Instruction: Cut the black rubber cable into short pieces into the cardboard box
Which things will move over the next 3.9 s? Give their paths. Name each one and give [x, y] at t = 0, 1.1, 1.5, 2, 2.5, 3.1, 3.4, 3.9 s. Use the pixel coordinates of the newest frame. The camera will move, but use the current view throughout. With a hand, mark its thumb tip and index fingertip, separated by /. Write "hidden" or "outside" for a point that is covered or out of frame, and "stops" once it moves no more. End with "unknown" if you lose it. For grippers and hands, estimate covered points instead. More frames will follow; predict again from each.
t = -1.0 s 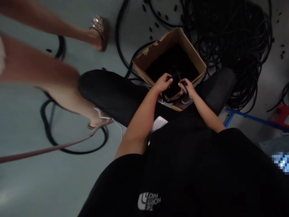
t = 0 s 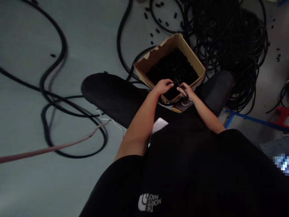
long black rubber cable: [172, 84] [172, 84] [169, 79] [171, 84] [172, 85] [172, 87] [170, 83] [159, 73]
left hand: [173, 85]/[174, 85] [172, 87]/[174, 86] [169, 81]/[171, 79] [174, 85]/[171, 82] [175, 88]/[171, 85] [173, 91]/[171, 87] [172, 85]/[170, 82] [169, 66]/[164, 70]

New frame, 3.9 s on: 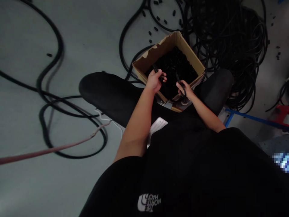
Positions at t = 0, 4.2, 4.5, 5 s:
long black rubber cable: [158, 72] [138, 51] [145, 69] [135, 48]
left hand: [168, 65]/[163, 69] [157, 51]/[151, 36] [161, 75]/[160, 69] unknown
right hand: [173, 83]/[177, 84] [174, 83]/[178, 81] [176, 83]/[179, 80] [175, 90]/[176, 86]

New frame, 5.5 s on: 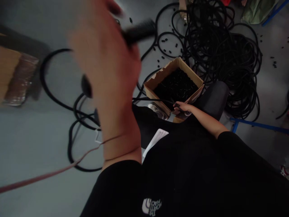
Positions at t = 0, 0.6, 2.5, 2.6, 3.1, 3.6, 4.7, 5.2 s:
black-handled scissors: [177, 107] [186, 92] [181, 100] [181, 100] [180, 100] [180, 100] [182, 98] [182, 96]
long black rubber cable: [124, 40] [162, 98] [158, 99] [158, 99] [158, 99] [160, 101] [162, 100] [158, 96]
left hand: [128, 39]/[125, 21] [176, 98]/[176, 95] [171, 97]/[173, 96] [170, 96]/[172, 95] [170, 95]/[170, 92] [174, 98]/[174, 96] [175, 99]/[175, 96] [170, 96]/[170, 92]
right hand: [174, 110]/[175, 106] [178, 93]/[183, 92] [175, 101]/[178, 102] [176, 101]/[178, 102] [175, 101]/[177, 101] [175, 98]/[176, 100] [175, 98]/[178, 97] [174, 93]/[177, 94]

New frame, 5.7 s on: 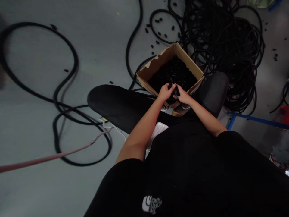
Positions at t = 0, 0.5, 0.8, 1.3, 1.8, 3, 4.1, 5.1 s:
black-handled scissors: [176, 89] [175, 90] [177, 89] [182, 83] [178, 88] [180, 89] [180, 95] [178, 95]
long black rubber cable: [167, 89] [166, 87] [166, 86] [158, 92] [150, 83] [154, 85] [154, 89] [156, 92]
left hand: [176, 85]/[173, 88] [174, 81]/[172, 85] [172, 84]/[171, 84] [173, 92]/[175, 90] [164, 81]/[163, 77] [167, 87]/[170, 84] [166, 90]/[169, 89] [170, 89]/[171, 88]
right hand: [172, 97]/[170, 85] [177, 95]/[175, 90] [175, 92]/[176, 90] [173, 86]/[179, 86] [170, 85]/[175, 92] [173, 89]/[178, 93] [175, 98]/[178, 98] [173, 98]/[175, 98]

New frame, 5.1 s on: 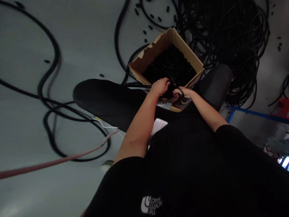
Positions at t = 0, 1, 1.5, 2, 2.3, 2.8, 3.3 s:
black-handled scissors: [177, 89] [176, 86] [177, 86] [177, 86] [182, 80] [178, 87] [178, 87]
left hand: [168, 83]/[169, 82] [168, 84]/[171, 84] [168, 84]/[170, 85] [168, 84]/[169, 83] [172, 86]/[173, 83] [166, 80]/[166, 76] [170, 83]/[172, 82]

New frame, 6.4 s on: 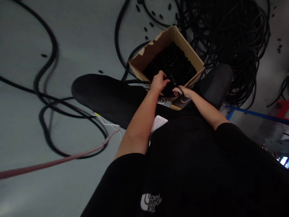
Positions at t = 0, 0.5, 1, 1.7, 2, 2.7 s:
long black rubber cable: [153, 83] [155, 84] [156, 84] [157, 84] [159, 85] [154, 79]
left hand: [170, 82]/[167, 75] [171, 85]/[172, 80] [172, 85]/[173, 83] [171, 85]/[171, 81] [175, 87]/[176, 84] [171, 80]/[171, 75]
right hand: [171, 91]/[173, 91] [167, 91]/[173, 92] [167, 86]/[174, 90] [168, 83]/[176, 87] unknown

